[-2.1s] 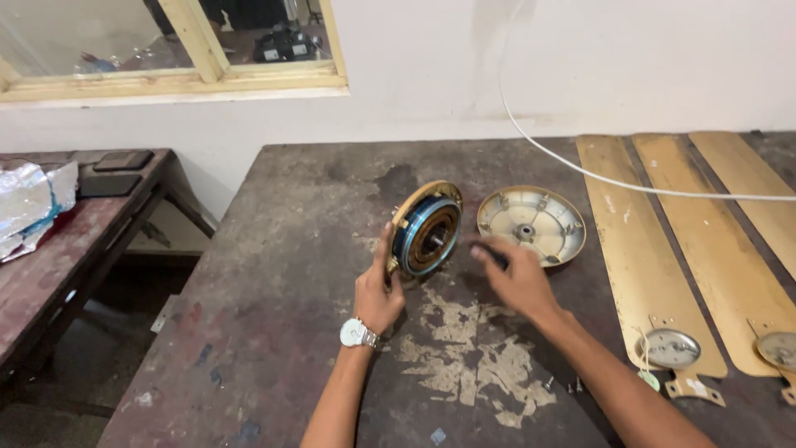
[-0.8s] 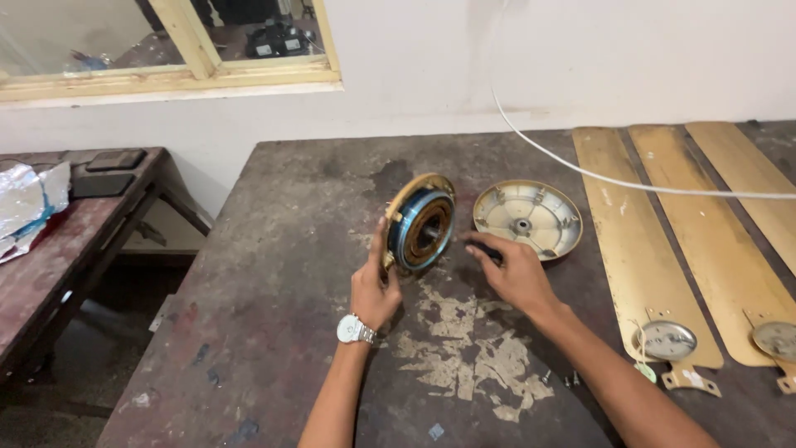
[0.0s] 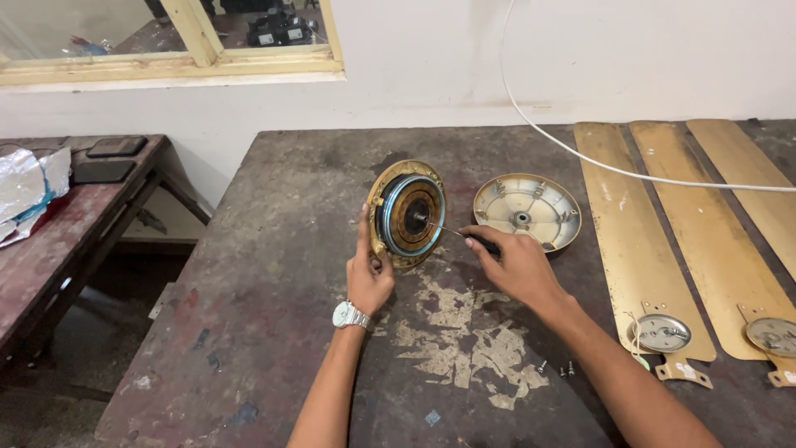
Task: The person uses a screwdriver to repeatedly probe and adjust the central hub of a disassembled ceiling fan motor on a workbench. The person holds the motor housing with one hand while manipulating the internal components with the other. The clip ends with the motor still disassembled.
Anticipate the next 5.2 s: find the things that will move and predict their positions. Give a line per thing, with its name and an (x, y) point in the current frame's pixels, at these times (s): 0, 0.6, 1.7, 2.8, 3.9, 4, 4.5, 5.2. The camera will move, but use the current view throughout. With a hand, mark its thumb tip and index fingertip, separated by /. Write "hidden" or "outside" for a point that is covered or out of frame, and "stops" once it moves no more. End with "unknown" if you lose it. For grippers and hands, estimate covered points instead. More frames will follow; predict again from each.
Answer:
right hand: (470, 243)/(466, 230) (471, 243)/(467, 229) (473, 243)/(468, 230) (467, 245)/(461, 229) (474, 244)/(484, 235) (473, 244)/(483, 238) (469, 250)/(479, 237) (471, 253)/(478, 233)

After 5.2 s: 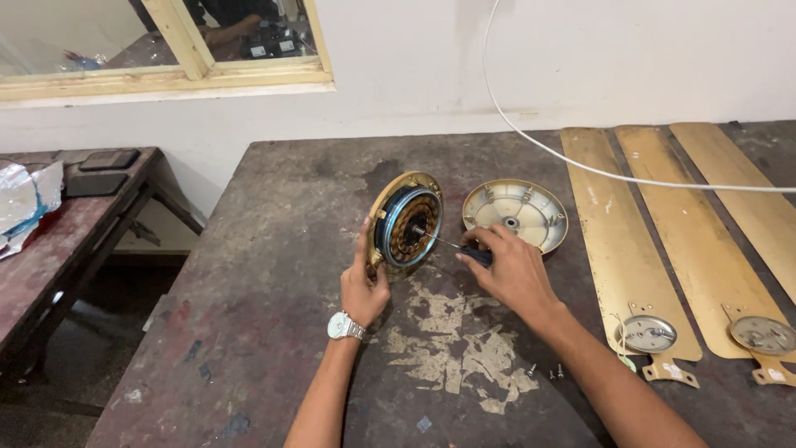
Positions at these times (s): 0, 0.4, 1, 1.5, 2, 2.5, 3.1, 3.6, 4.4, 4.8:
black-handled screwdriver: (466, 250) (464, 254) (456, 237) (448, 248) (461, 238) (465, 243) (464, 245) (464, 238) (456, 251) (464, 249)
right hand: (460, 259)/(466, 240) (458, 257)/(462, 248) (449, 243)/(453, 229) (438, 251)/(438, 242) (447, 243)/(447, 232) (451, 244)/(455, 232) (453, 248)/(447, 236) (452, 242)/(453, 231) (444, 258)/(443, 245) (449, 255)/(452, 240)

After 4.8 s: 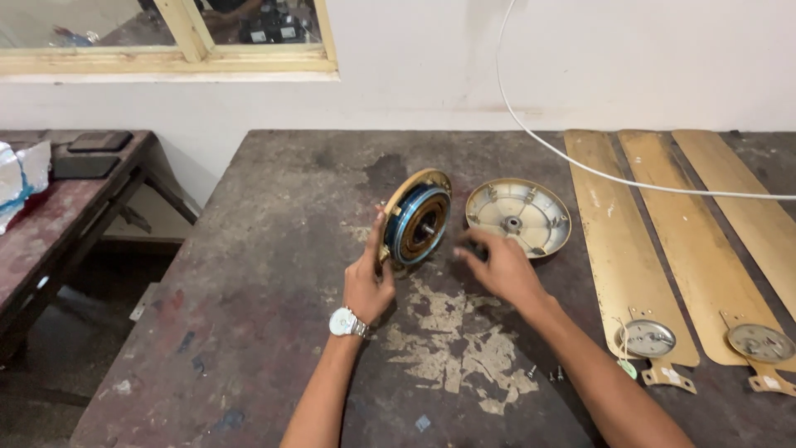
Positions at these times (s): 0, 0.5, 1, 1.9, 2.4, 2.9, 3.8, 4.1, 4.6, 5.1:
black-handled screwdriver: (471, 248) (473, 253) (486, 240) (478, 246) (466, 258) (462, 258) (454, 259) (456, 260) (453, 263) (446, 268)
right hand: (456, 253)/(459, 239) (457, 256)/(455, 243) (478, 246)/(477, 234) (469, 253)/(470, 240) (460, 265)/(464, 241) (458, 266)/(459, 251) (450, 261)/(454, 256) (449, 262)/(456, 256) (444, 267)/(451, 259) (438, 274)/(444, 263)

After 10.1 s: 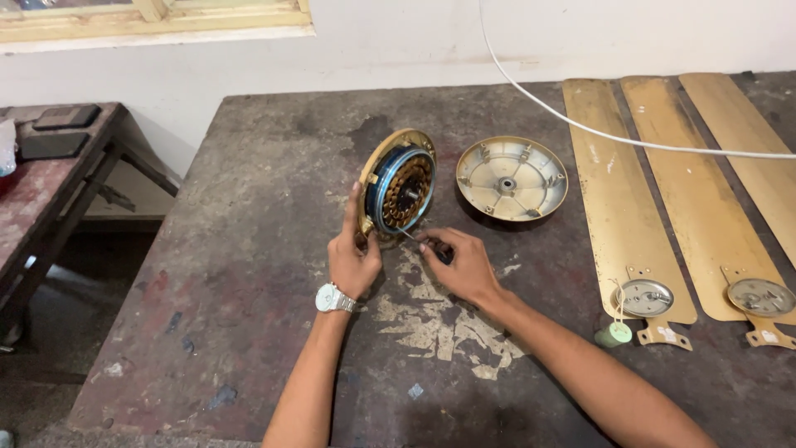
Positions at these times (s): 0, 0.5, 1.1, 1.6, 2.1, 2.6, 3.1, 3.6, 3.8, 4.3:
black-handled screwdriver: (429, 245) (456, 211) (442, 217) (442, 216) (450, 205) (448, 209) stops
right hand: (425, 249)/(421, 236) (443, 209)/(446, 195) (436, 221)/(428, 211) (438, 223)/(432, 212) (441, 203)/(436, 192) (439, 212)/(435, 202) (434, 218)/(427, 210) (434, 217)/(430, 209) (440, 219)/(438, 211) (443, 220)/(441, 210)

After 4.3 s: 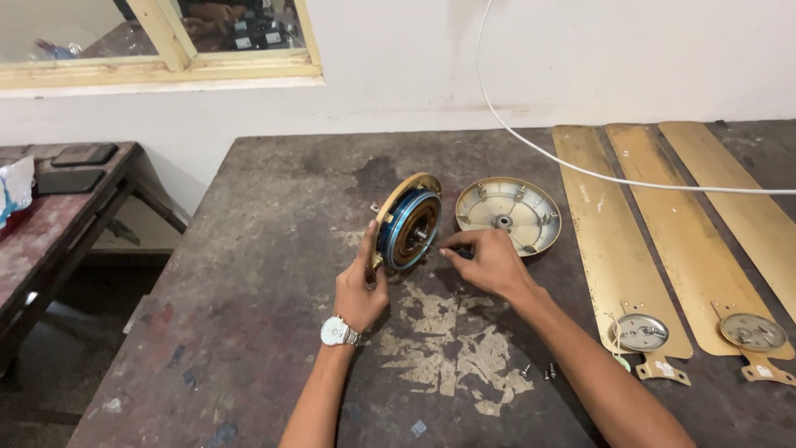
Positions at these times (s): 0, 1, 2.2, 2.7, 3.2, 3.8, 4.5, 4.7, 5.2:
black-handled screwdriver: (453, 249) (454, 250) (460, 243) (457, 243) (458, 239) (472, 239) (473, 237) (470, 235) (465, 240)
right hand: (446, 255)/(444, 245) (446, 255)/(445, 246) (452, 243)/(446, 233) (450, 245)/(447, 233) (448, 242)/(445, 231) (468, 245)/(463, 236) (465, 242)/(460, 225) (462, 242)/(457, 226) (455, 242)/(453, 227)

